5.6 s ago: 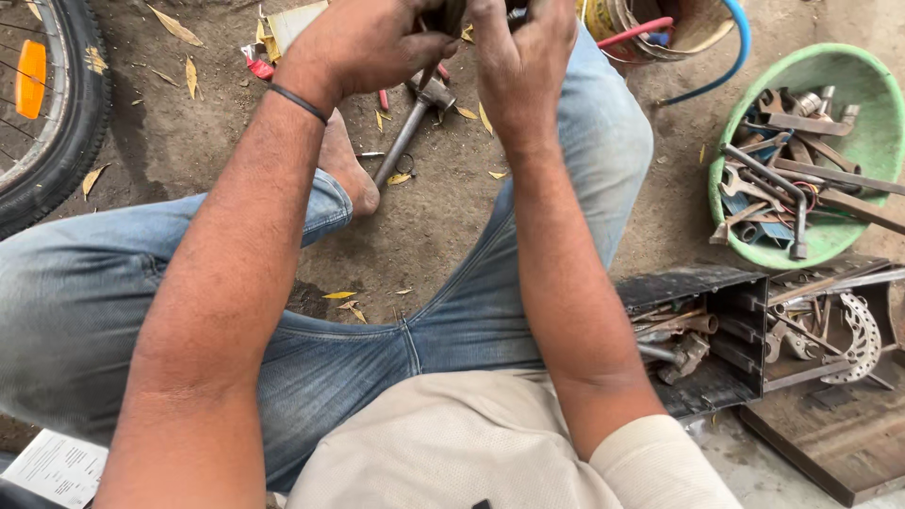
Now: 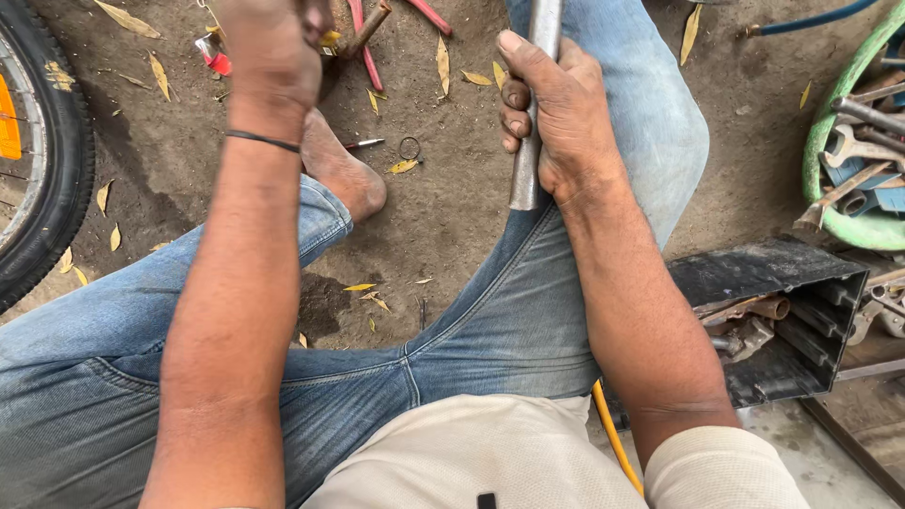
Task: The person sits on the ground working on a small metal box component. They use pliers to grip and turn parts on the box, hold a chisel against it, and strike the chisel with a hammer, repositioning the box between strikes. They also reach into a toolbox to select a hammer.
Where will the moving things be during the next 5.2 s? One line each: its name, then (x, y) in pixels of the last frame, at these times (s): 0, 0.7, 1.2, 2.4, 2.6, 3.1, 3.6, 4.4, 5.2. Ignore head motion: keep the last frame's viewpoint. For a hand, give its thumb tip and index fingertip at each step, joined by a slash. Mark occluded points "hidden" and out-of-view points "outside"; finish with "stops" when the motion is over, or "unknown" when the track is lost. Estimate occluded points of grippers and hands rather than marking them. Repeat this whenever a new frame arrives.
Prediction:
steel-handled hammer: (539, 71) (537, 8) (535, 2) (494, 26) (483, 35) (480, 40) (484, 35) (487, 49) (487, 38)
flat metal chisel: hidden (395, 37) outside (280, 18) (282, 16) (281, 15) outside outside outside
right hand: (513, 41)/(525, 66) (520, 17)/(523, 52) outside/(523, 18) (463, 31)/(485, 54) (453, 48)/(476, 67) (453, 45)/(475, 70) (459, 29)/(471, 61) (467, 40)/(477, 73) (469, 35)/(481, 67)

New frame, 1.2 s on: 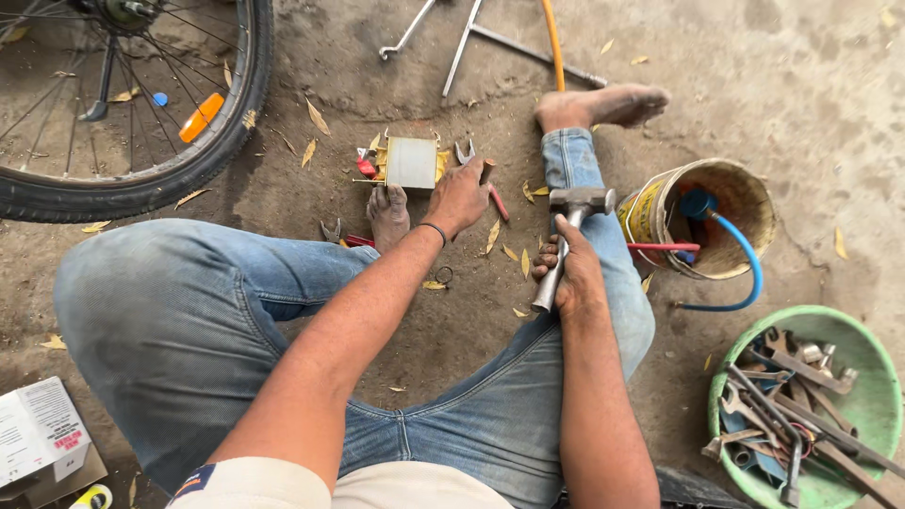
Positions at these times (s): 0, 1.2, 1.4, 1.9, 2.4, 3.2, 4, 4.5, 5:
steel-handled hammer: (568, 233) (539, 235) (530, 236) (526, 238) (531, 237) stops
flat metal chisel: (484, 173) (406, 172) (407, 171) (409, 171) (479, 129) (480, 183) (481, 181) (470, 176) (473, 169)
left hand: (488, 186)/(483, 162) (421, 172)/(408, 171) (422, 176)/(407, 171) (424, 179)/(404, 164) (495, 136)/(486, 138) (512, 204)/(497, 202) (508, 191)/(490, 189) (502, 204)/(497, 187) (514, 177)/(497, 183)
right hand: (560, 215)/(558, 239) (521, 229)/(526, 247) (509, 235)/(516, 252) (510, 233)/(515, 253) (519, 226)/(516, 247) (527, 232)/(521, 253) stops

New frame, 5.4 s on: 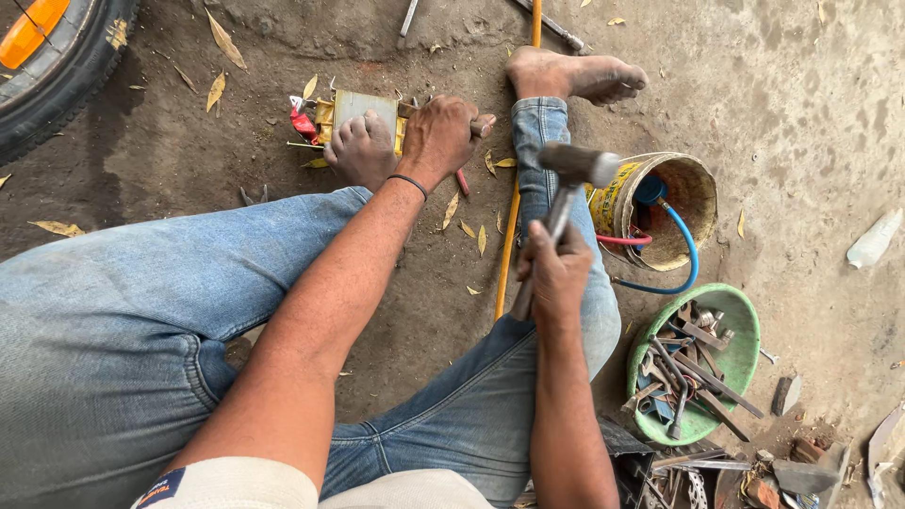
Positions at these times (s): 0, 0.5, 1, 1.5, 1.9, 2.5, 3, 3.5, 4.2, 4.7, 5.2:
steel-handled hammer: (559, 212) (503, 193) (793, 222) (539, 230) (538, 223) (770, 245) (525, 159) (496, 209) (428, 201) (449, 239) (449, 239)
flat metal chisel: (441, 120) (441, 119) (445, 112) (441, 128) (437, 124) (438, 109) (441, 111) (408, 51) (392, 108) (429, 131) (511, 162)
left hand: (490, 121)/(469, 127) (476, 125)/(470, 130) (485, 117)/(473, 119) (480, 140)/(469, 143) (479, 132)/(467, 135) (486, 109)/(467, 119) (483, 99)/(463, 109) outside/(374, 29) outside/(330, 52) (475, 64)/(460, 95) (479, 112)/(463, 112)
right hand: (536, 227)/(540, 235) (469, 198)/(481, 216) (886, 235)/(856, 240) (507, 238)/(517, 252) (503, 233)/(512, 246) (666, 200)/(665, 222) (482, 189)/(495, 206) (467, 222)/(479, 233) (444, 202)/(456, 193) (439, 213)/(435, 183) (484, 165)/(485, 178)

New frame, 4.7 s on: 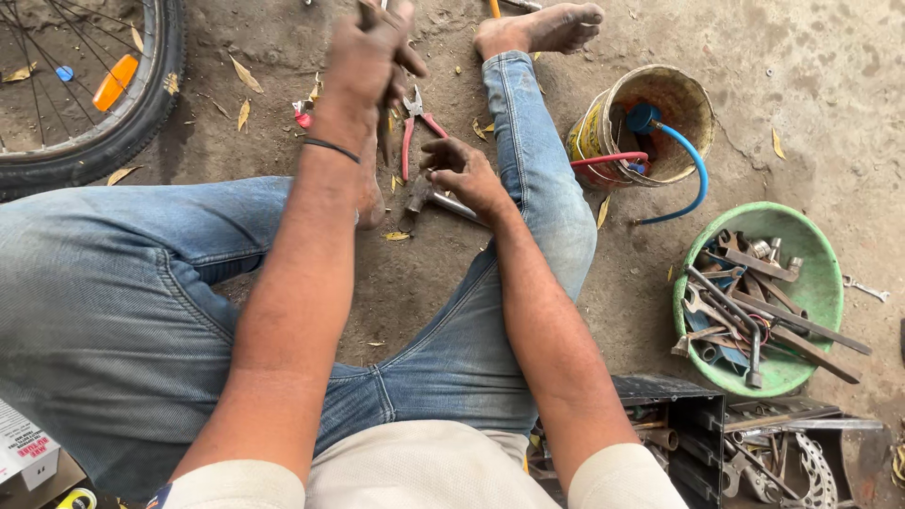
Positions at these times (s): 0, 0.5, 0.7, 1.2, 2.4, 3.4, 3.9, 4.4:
flat metal chisel: (385, 85) (491, 121) (507, 107) (497, 117) (499, 114) (493, 116) (490, 122) (477, 122)
metal box transformer with yellow sides: (317, 106) (317, 106) (352, 129) (359, 131) (337, 112) (357, 110) (357, 117) (358, 125)
left hand: (406, 14)/(403, 46) (445, 78)/(434, 84) (379, 107)/(364, 87) (411, 101)/(391, 81) (333, 121)/(311, 98) (353, 144)/(339, 87) unknown
right hand: (432, 181)/(426, 157) (465, 128)/(470, 142) (481, 106)/(484, 118) (473, 113)/(476, 130) (471, 119)/(479, 138) (465, 119)/(471, 137) (464, 121)/(471, 137) (454, 125)/(459, 138)

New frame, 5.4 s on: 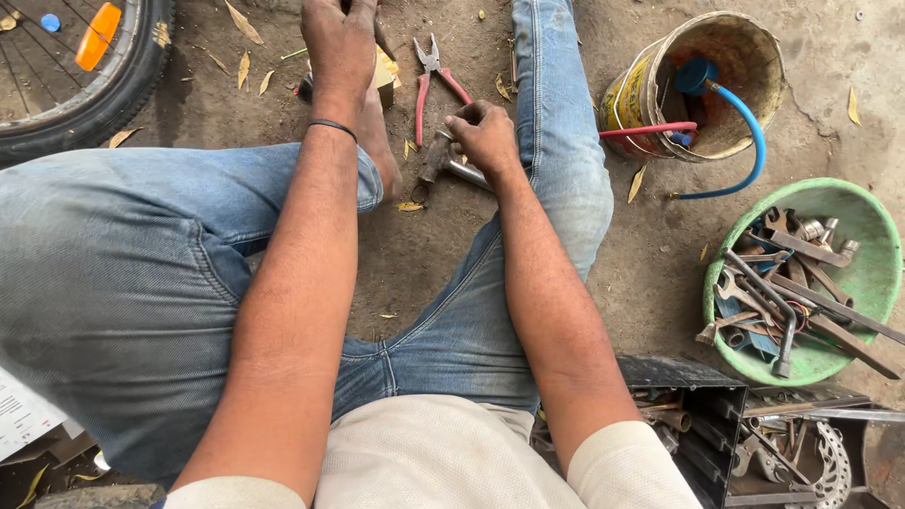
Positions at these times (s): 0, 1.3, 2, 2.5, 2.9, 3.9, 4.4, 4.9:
steel-handled hammer: (460, 168) (519, 198) (477, 216) (504, 157) (633, 67) (595, 111) (494, 126) (538, 117)
flat metal chisel: (371, 25) (457, 94) (446, 87) (451, 88) (448, 90) (440, 98) stops
left hand: outside (490, 93)/(489, 82) (495, 75)/(480, 72) (487, 73)/(481, 77) (483, 71)/(476, 86) (482, 85)/(467, 97) (475, 71)/(465, 85) (484, 81)/(471, 92)
right hand: (450, 119)/(458, 119) (454, 179)/(480, 162) (436, 191)/(453, 194) (495, 142)/(498, 150) (616, 44)/(593, 58) (572, 147)/(577, 170) (487, 134)/(501, 143) unknown

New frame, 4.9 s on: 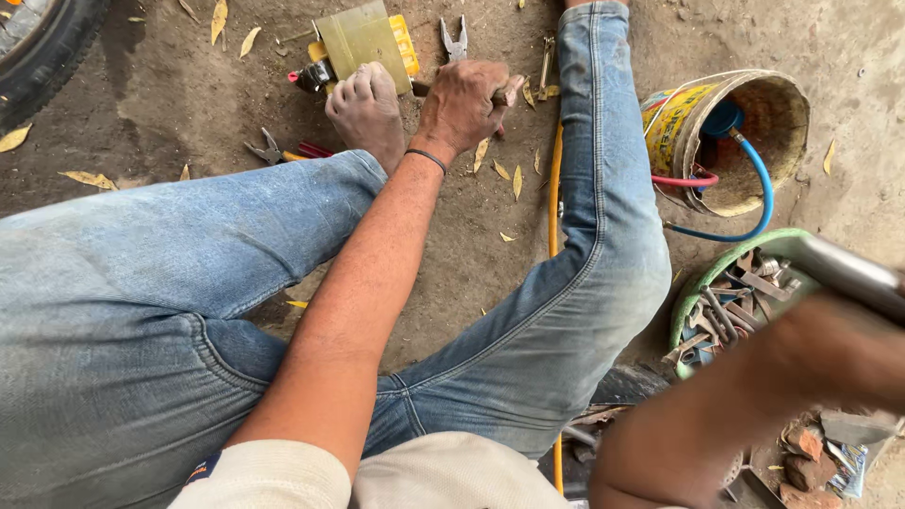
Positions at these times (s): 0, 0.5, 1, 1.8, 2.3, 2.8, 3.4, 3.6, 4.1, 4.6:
steel-handled hammer: (581, 163) (633, 165) (835, 267) (534, 144) (840, 275) (609, 151) (488, 165) (601, 150) (586, 165) (575, 167)
flat metal chisel: (461, 91) (464, 90) (459, 84) (456, 82) (455, 86) (450, 85) (445, 113) (476, 126) (444, 93) (277, 42)
left hand: (511, 85)/(495, 94) (514, 83)/(496, 94) (513, 68)/(489, 80) (505, 85)/(491, 86) (511, 78)/(476, 94) (501, 80)/(477, 92) (476, 120)/(466, 118) (508, 128)/(489, 129) (489, 88)/(460, 100) (371, 42)/outside

